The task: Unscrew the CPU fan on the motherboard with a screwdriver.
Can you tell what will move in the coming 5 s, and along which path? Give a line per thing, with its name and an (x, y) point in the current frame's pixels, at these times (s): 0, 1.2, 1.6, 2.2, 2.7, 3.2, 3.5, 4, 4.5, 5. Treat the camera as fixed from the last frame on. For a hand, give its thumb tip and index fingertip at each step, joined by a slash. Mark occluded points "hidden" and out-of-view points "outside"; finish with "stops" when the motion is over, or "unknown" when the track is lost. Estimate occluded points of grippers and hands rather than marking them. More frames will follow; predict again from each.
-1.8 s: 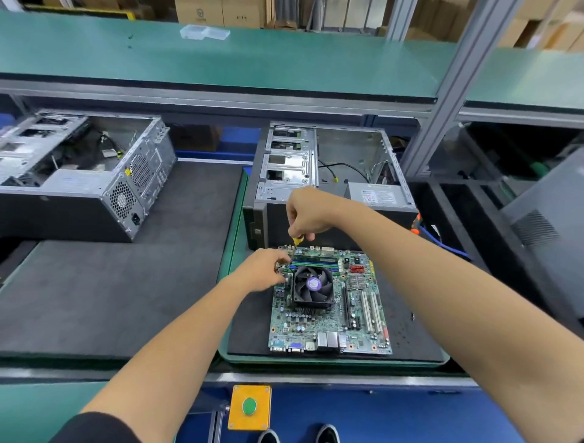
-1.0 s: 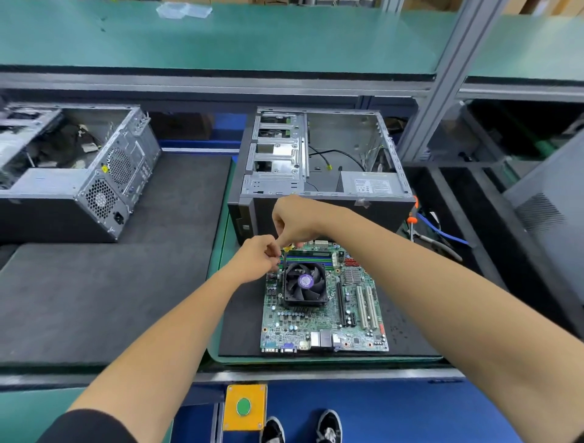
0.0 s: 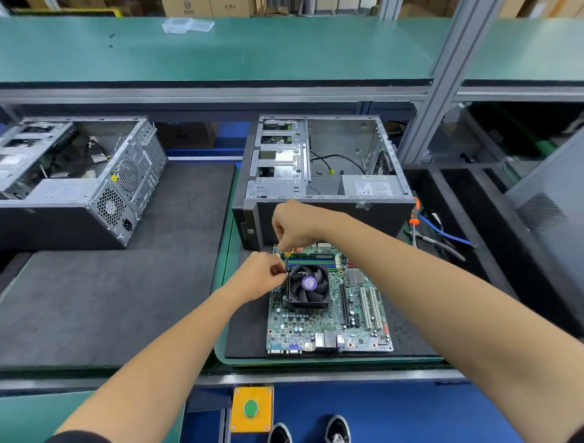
left hand: (283, 273)/(282, 274) (279, 276)/(270, 280) (282, 273)/(278, 274) (285, 268)/(287, 267) (283, 267)/(282, 268) (287, 268)/(282, 270) (289, 265)/(281, 270) (282, 275)/(283, 272) (280, 271)/(278, 272) (282, 272)/(274, 272)
right hand: (283, 244)/(289, 245) (279, 236)/(285, 243) (273, 255)/(285, 243) (282, 245)/(289, 242) (276, 245)/(294, 250) (281, 254)/(290, 246) (280, 237)/(295, 246) (285, 247)/(286, 239) (281, 233)/(293, 241) (285, 241)/(283, 241)

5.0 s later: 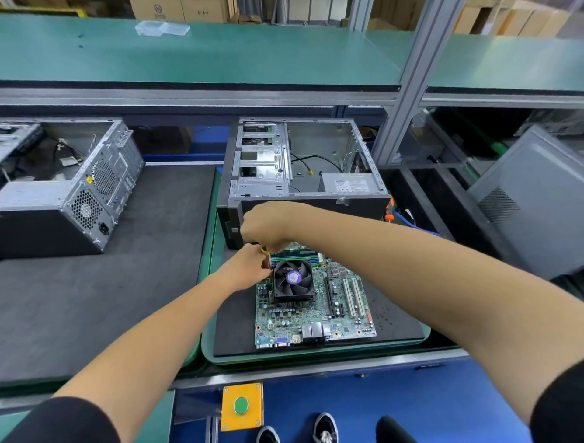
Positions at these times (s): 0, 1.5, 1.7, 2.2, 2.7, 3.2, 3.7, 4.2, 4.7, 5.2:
right hand: (270, 235)/(269, 236) (273, 238)/(279, 237) (271, 232)/(271, 238) (272, 226)/(287, 235) (267, 241)/(277, 235) (271, 231)/(285, 237) (261, 243)/(263, 241) (275, 238)/(277, 236) (246, 233)/(280, 236) (272, 230)/(273, 239)

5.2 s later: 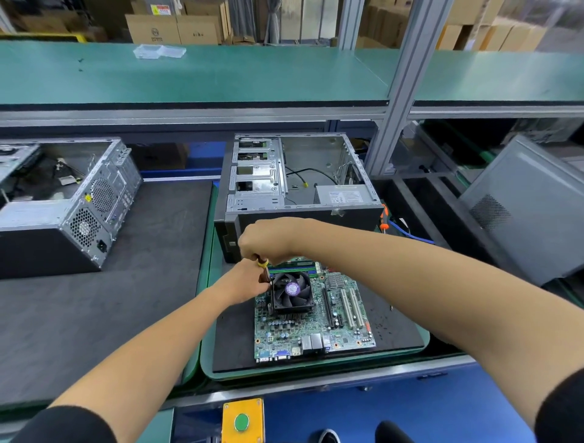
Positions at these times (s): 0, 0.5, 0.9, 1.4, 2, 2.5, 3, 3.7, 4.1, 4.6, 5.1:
yellow and black screwdriver: (264, 264) (270, 261) (267, 260) (271, 262) (267, 263) (301, 238) (322, 252) (320, 254) (319, 259) (317, 260) (316, 255)
left hand: (266, 282)/(255, 286) (262, 281)/(254, 281) (267, 281)/(257, 282) (267, 281)/(254, 281) (269, 280)/(259, 281) (287, 263)/(293, 259) (317, 272)/(317, 274) (315, 271)/(306, 274) (312, 278)/(310, 274) (317, 273)/(307, 281) (322, 268)/(303, 284)
right hand: (268, 243)/(270, 251) (262, 239)/(277, 248) (269, 246)/(275, 245) (260, 241)/(279, 249) (272, 246)/(268, 257) (303, 221)/(310, 230) (328, 234)/(334, 242) (324, 236)/(333, 245) (315, 247)/(326, 250) (316, 252)/(328, 248) (312, 236)/(330, 243)

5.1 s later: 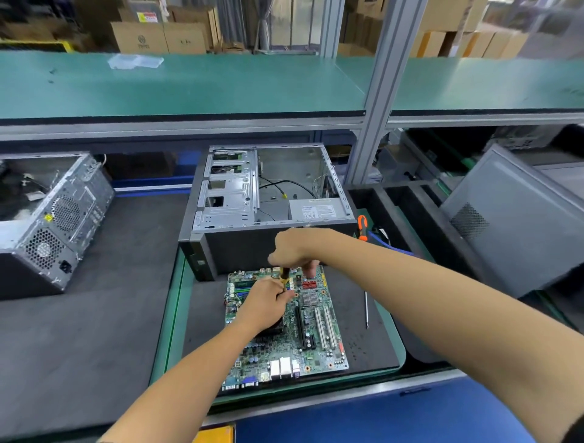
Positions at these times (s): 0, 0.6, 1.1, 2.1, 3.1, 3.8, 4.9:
right hand: (278, 256)/(296, 264) (285, 273)/(295, 262) (276, 270)/(291, 268) (287, 271)/(279, 268) (270, 275)/(286, 267) (275, 273)/(289, 263) (263, 263)/(294, 263)

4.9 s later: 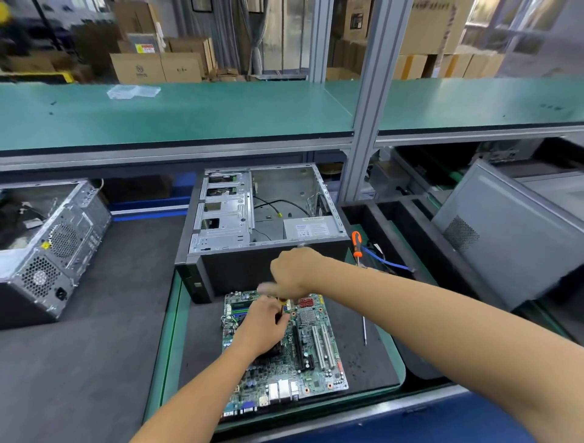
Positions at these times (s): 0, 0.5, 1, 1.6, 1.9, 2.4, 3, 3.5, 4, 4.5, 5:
yellow and black screwdriver: (283, 301) (278, 309) (283, 298) (277, 299) (282, 302) (278, 295) (282, 302) (286, 287) (285, 301) (221, 318) (226, 333)
left hand: (290, 311)/(276, 324) (285, 312)/(278, 318) (285, 312)/(274, 322) (282, 315)/(280, 318) (283, 316)/(275, 324) (282, 316)/(278, 320) (281, 318)/(276, 326) (285, 317)/(276, 323) (275, 308)/(277, 318) (217, 331)/(222, 330) (234, 363)/(233, 352)
right hand: (258, 284)/(289, 282) (269, 290)/(266, 291) (272, 281)/(297, 288) (276, 302)/(281, 295) (279, 288)/(298, 290) (281, 297)/(283, 292) (286, 284)/(282, 292) (288, 271)/(290, 270) (283, 291)/(292, 282) (215, 305)/(221, 291) (220, 325)/(229, 309)

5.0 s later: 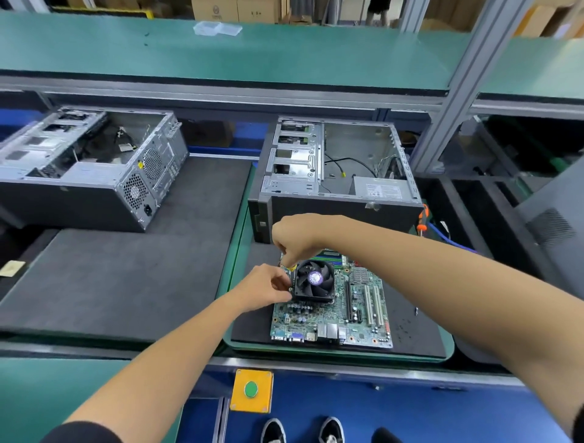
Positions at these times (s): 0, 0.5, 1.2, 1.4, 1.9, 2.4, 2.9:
yellow and black screwdriver: (292, 267) (291, 269) (292, 270) (292, 272) (293, 274) (289, 282) (294, 274)
left hand: (290, 297)/(290, 288) (290, 289)/(288, 291) (289, 287)/(282, 292) (287, 285)/(283, 291) (283, 287)/(277, 294) (286, 285)/(284, 289) (283, 285)/(289, 283)
right hand: (287, 259)/(299, 246) (286, 260)/(296, 245) (285, 260)/(297, 248) (286, 262)/(300, 248) (289, 257)/(301, 264) (292, 267)/(286, 266) (294, 255)/(309, 267)

